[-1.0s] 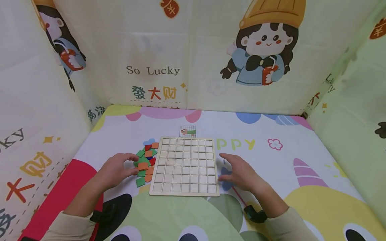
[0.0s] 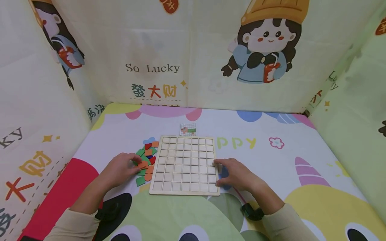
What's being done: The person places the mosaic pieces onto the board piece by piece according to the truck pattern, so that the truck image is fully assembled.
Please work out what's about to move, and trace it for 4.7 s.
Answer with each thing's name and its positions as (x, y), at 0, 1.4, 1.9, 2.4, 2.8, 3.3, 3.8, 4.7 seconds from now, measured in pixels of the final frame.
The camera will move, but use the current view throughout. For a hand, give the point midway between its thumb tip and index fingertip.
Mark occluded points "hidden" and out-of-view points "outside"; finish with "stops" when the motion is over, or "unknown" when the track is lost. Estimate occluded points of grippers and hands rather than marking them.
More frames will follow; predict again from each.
orange square tile: (143, 165) (153, 165) (158, 167) (161, 168) stops
left hand: (139, 169) (150, 166) (156, 167) (159, 168) (159, 168) (150, 167) (145, 166) (142, 168)

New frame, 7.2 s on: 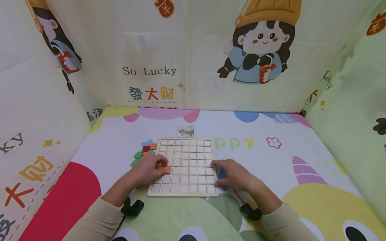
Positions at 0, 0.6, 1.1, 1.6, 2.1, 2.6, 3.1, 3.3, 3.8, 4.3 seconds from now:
orange square tile: (146, 154) (146, 154) (146, 154) (146, 154) (146, 154) (146, 156) (145, 161) (145, 161) (146, 161) (155, 163)
left hand: (166, 170) (167, 170) (161, 168) (150, 162) (146, 160) (145, 160) (145, 161) (145, 161) (145, 162) (155, 163)

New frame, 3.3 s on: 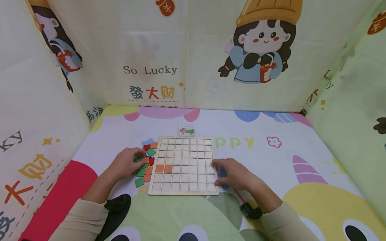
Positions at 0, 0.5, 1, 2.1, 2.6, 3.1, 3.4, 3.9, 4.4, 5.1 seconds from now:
orange square tile: (145, 160) (147, 160) (156, 162) (173, 168) (176, 168) stops
left hand: (145, 160) (146, 161) (155, 162) (173, 168) (176, 169) (177, 169) (174, 167) (156, 160) (148, 163) (149, 169)

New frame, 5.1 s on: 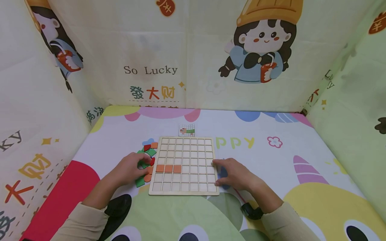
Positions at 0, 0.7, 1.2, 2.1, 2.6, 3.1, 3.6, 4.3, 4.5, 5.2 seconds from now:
orange square tile: (149, 170) (149, 170) (148, 169) (154, 163) (167, 161) (176, 161) stops
left hand: (149, 169) (149, 171) (147, 170) (154, 164) (167, 161) (176, 161) stops

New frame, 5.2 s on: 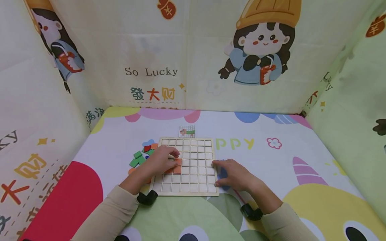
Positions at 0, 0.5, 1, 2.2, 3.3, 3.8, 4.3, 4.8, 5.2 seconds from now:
left hand: (178, 161) (163, 159) (148, 159) (152, 149) (153, 152) (151, 150) stops

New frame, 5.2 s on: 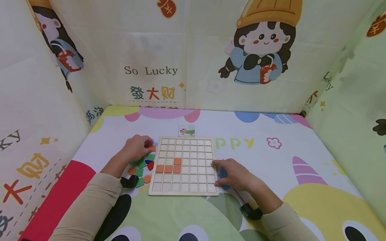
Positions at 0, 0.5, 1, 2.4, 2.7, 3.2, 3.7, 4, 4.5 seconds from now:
orange square tile: (152, 149) (154, 146) (166, 148) (178, 154) stops
left hand: (150, 148) (153, 146) (165, 148) (178, 153) (179, 154) (177, 152) (161, 151) (156, 151) (148, 149)

